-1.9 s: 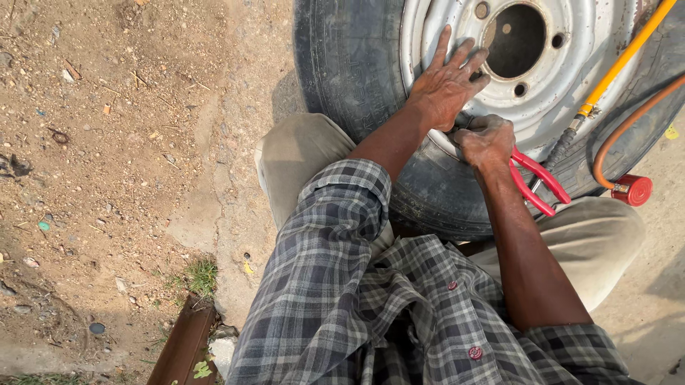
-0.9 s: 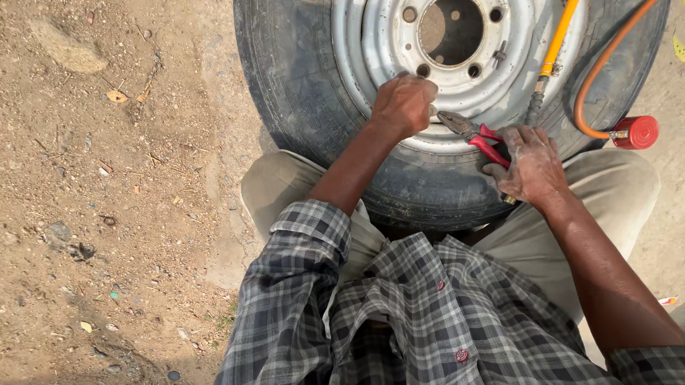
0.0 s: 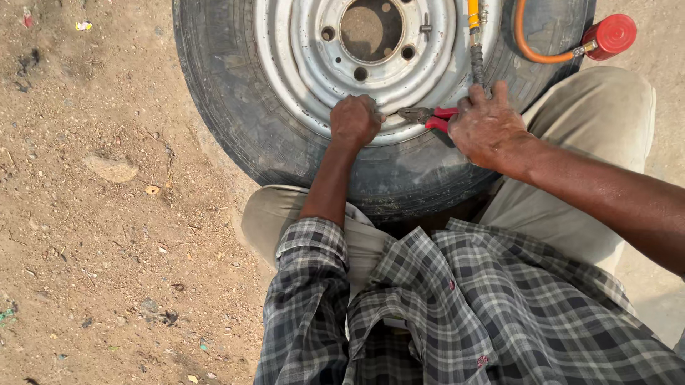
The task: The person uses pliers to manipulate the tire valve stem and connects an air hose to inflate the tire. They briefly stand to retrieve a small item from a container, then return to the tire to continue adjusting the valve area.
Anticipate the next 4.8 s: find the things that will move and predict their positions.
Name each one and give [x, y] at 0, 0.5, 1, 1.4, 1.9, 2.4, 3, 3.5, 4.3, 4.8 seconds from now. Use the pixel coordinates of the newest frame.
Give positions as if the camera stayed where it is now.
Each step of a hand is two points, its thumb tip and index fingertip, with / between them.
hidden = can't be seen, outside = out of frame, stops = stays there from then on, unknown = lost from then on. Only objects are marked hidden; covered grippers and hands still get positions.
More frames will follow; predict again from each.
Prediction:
red-handled pliers: [439, 119] [425, 130] [420, 131] [422, 137] [426, 144] [428, 144] [437, 146] [486, 93] [425, 108] [377, 80]
yellow air hose with inflator chuck: [474, 34] [474, 34] [474, 34] [474, 34] [474, 34] [474, 34] [474, 34] [476, 24] outside outside
left hand: [386, 117]/[373, 115] [392, 122]/[378, 113] [393, 120]/[378, 108] [392, 128]/[382, 125] [385, 135]/[376, 136] [382, 134]/[376, 137] [372, 131]/[369, 134] [486, 40]/[453, 31] outside [298, 0]/[313, 14]
right hand: [478, 139]/[474, 134] [474, 153]/[461, 140] [462, 158]/[452, 146] [461, 165]/[445, 155] [462, 159]/[447, 149] [457, 151]/[451, 144] [468, 164]/[457, 154] [429, 129]/[421, 115] [466, 121]/[462, 110] [455, 110]/[450, 103]

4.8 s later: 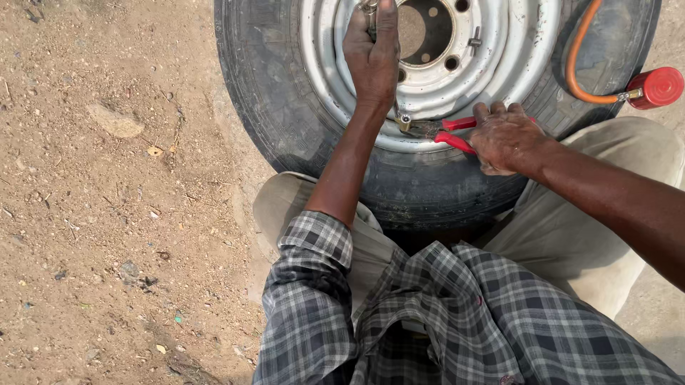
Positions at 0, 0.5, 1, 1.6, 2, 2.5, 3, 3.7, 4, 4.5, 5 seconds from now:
red-handled pliers: [451, 133] [455, 144] [461, 132] [461, 145] [463, 142] [461, 143] [462, 142] [467, 132] stops
yellow air hose with inflator chuck: [370, 9] [383, 16] [368, 28] [404, 29] [400, 24] [399, 32] [378, 32] [378, 37] stops
left hand: [388, 23]/[393, 39] [398, 19]/[403, 22] [400, 38]/[400, 65] [430, 29]/[425, 59] [435, 24]/[433, 50] [432, 26]/[430, 52] [418, 34]/[418, 58] [416, 40]/[417, 66] [420, 38]/[420, 63] [415, 37]/[420, 57] [414, 34]/[421, 54]
right hand: [495, 168]/[489, 158] [496, 174]/[493, 165] [502, 182]/[498, 169] [513, 177]/[505, 171] [506, 172]/[501, 167] [504, 171]/[500, 167] [506, 173]/[504, 168] [511, 167]/[508, 163] [513, 170]/[510, 165] [512, 163]/[508, 158] [505, 158]/[502, 155]

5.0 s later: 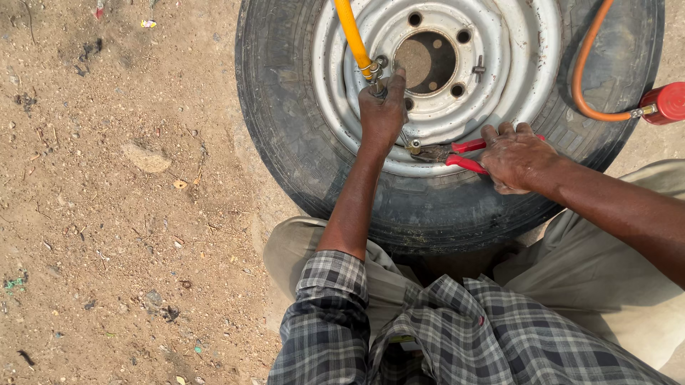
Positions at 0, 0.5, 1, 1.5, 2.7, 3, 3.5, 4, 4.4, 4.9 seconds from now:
red-handled pliers: [459, 155] [460, 151] [460, 153] [462, 155] [466, 157] [472, 158] [473, 163] stops
yellow air hose with inflator chuck: [374, 77] [375, 75] [376, 77] [380, 80] [381, 81] [387, 83] [379, 89] [398, 103] [401, 94] [388, 97]
left hand: [402, 72]/[411, 89] [402, 71]/[411, 84] [404, 73]/[413, 90] [406, 74]/[411, 99] [407, 75]/[410, 101] [415, 72]/[419, 102] [407, 78]/[412, 110] [424, 88]/[424, 116] [426, 89]/[424, 116] [417, 87]/[420, 115]
right hand: [503, 179]/[500, 176] [509, 186]/[505, 181] [508, 186]/[506, 181] [510, 187]/[509, 182] [514, 186]/[511, 183] [514, 185]/[515, 181] [521, 194]/[524, 189] [515, 188]/[514, 185] stops

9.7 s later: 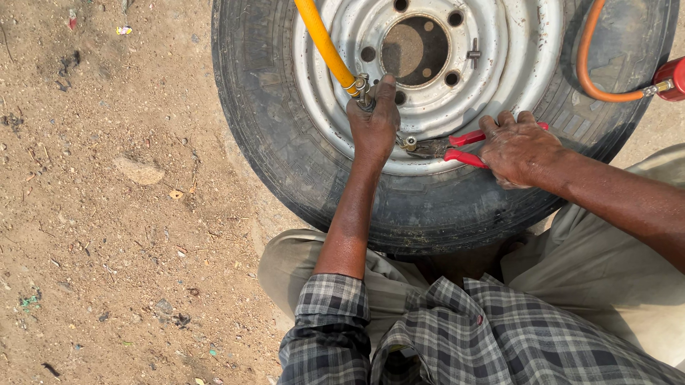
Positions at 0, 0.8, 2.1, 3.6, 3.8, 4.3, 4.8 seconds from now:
yellow air hose with inflator chuck: [361, 93] [378, 97] [355, 93] [353, 101] [353, 100] [353, 100] [335, 101]
left hand: [389, 79]/[396, 105] [400, 87]/[407, 110] [379, 79]/[390, 102] [378, 82]/[387, 108] [377, 83]/[389, 107] [377, 83]/[391, 104] [364, 81]/[371, 106]

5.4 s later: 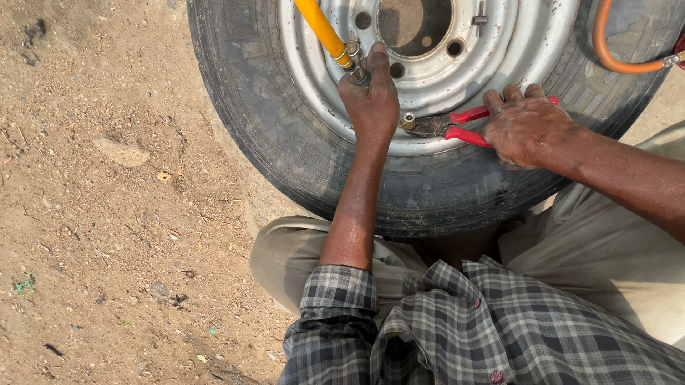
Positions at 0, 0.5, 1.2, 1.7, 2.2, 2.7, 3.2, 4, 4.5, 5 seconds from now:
yellow air hose with inflator chuck: [354, 67] [358, 67] [357, 66] [361, 67] [360, 66] [360, 67] [359, 66] [355, 65] [357, 86] [370, 62]
left hand: [381, 50]/[393, 79] [383, 47]/[396, 76] [385, 48]/[398, 75] [387, 48]/[400, 76] [388, 49]/[400, 76] [388, 48]/[400, 77] [386, 48]/[399, 77] [384, 49]/[398, 77] [383, 61]/[396, 79] [398, 51]/[410, 82]

